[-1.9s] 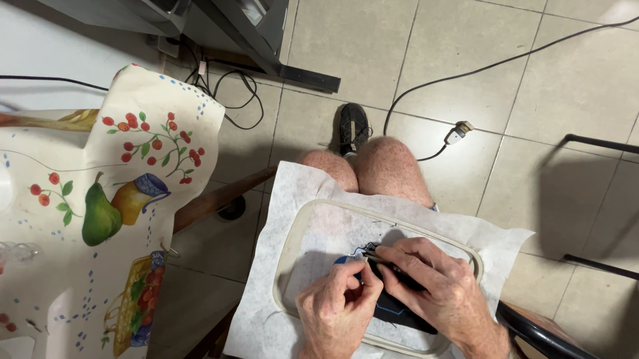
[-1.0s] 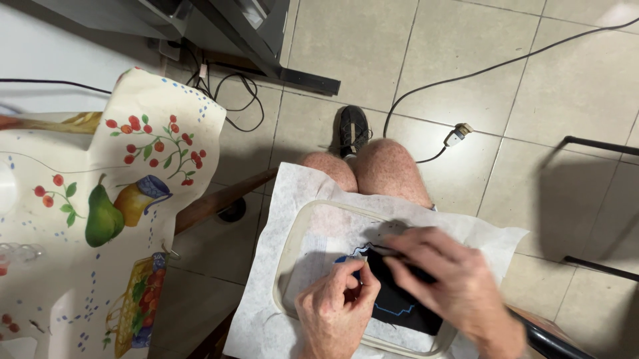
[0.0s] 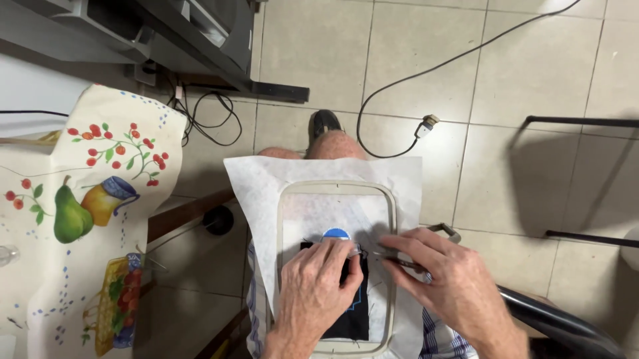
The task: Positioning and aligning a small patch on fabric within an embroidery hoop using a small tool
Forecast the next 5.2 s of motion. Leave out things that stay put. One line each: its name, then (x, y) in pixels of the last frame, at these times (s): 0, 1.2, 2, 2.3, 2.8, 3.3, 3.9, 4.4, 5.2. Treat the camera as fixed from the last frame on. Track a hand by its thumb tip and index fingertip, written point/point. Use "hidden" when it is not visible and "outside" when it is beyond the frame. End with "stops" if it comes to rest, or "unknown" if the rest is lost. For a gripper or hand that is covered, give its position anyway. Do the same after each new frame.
small metal snips: (401, 261) (384, 255) (391, 256) (381, 252) (377, 253) (383, 256) (377, 255) (373, 255) (390, 253)
right hand: (385, 266)/(381, 241) (370, 252)/(363, 238) (381, 258)/(375, 237) (372, 252)/(364, 235) (366, 253)/(359, 239) (370, 259)/(366, 240) (365, 257)/(359, 239) (363, 259)/(356, 242) (377, 263)/(372, 241)

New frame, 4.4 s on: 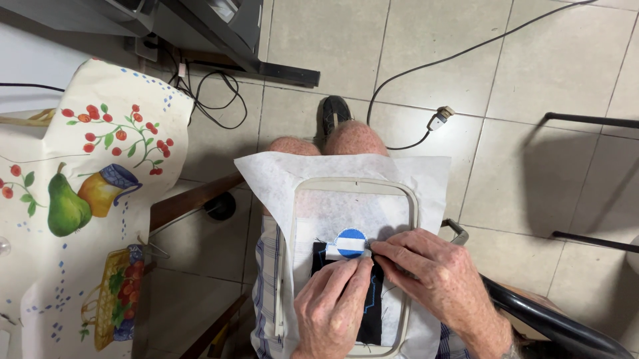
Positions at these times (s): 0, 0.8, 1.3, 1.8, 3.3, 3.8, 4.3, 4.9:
small metal snips: (390, 259) (408, 257) (395, 219) (460, 208) (412, 263) (407, 262) stops
left hand: (365, 263)/(368, 259) (367, 262)/(368, 262) (368, 264)/(363, 257) (372, 261)/(369, 264) (376, 268)/(379, 264) (376, 272)/(379, 267) stops
right hand: (379, 263)/(372, 244) (394, 267)/(389, 244) (388, 235)/(365, 221) (432, 218)/(430, 198) (402, 272)/(392, 251) (395, 269)/(386, 252) stops

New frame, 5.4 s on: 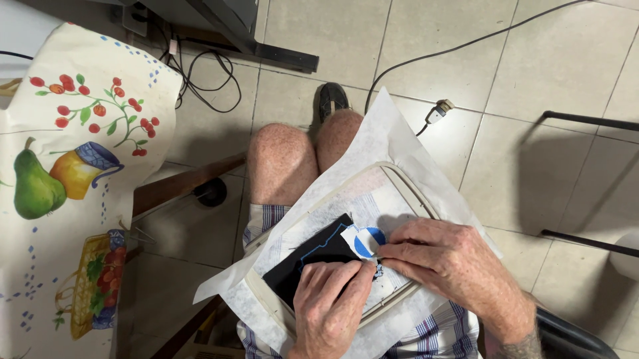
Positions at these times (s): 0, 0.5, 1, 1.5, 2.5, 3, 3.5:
small metal snips: (396, 258) (402, 264) (396, 264) (394, 266) (392, 268) stops

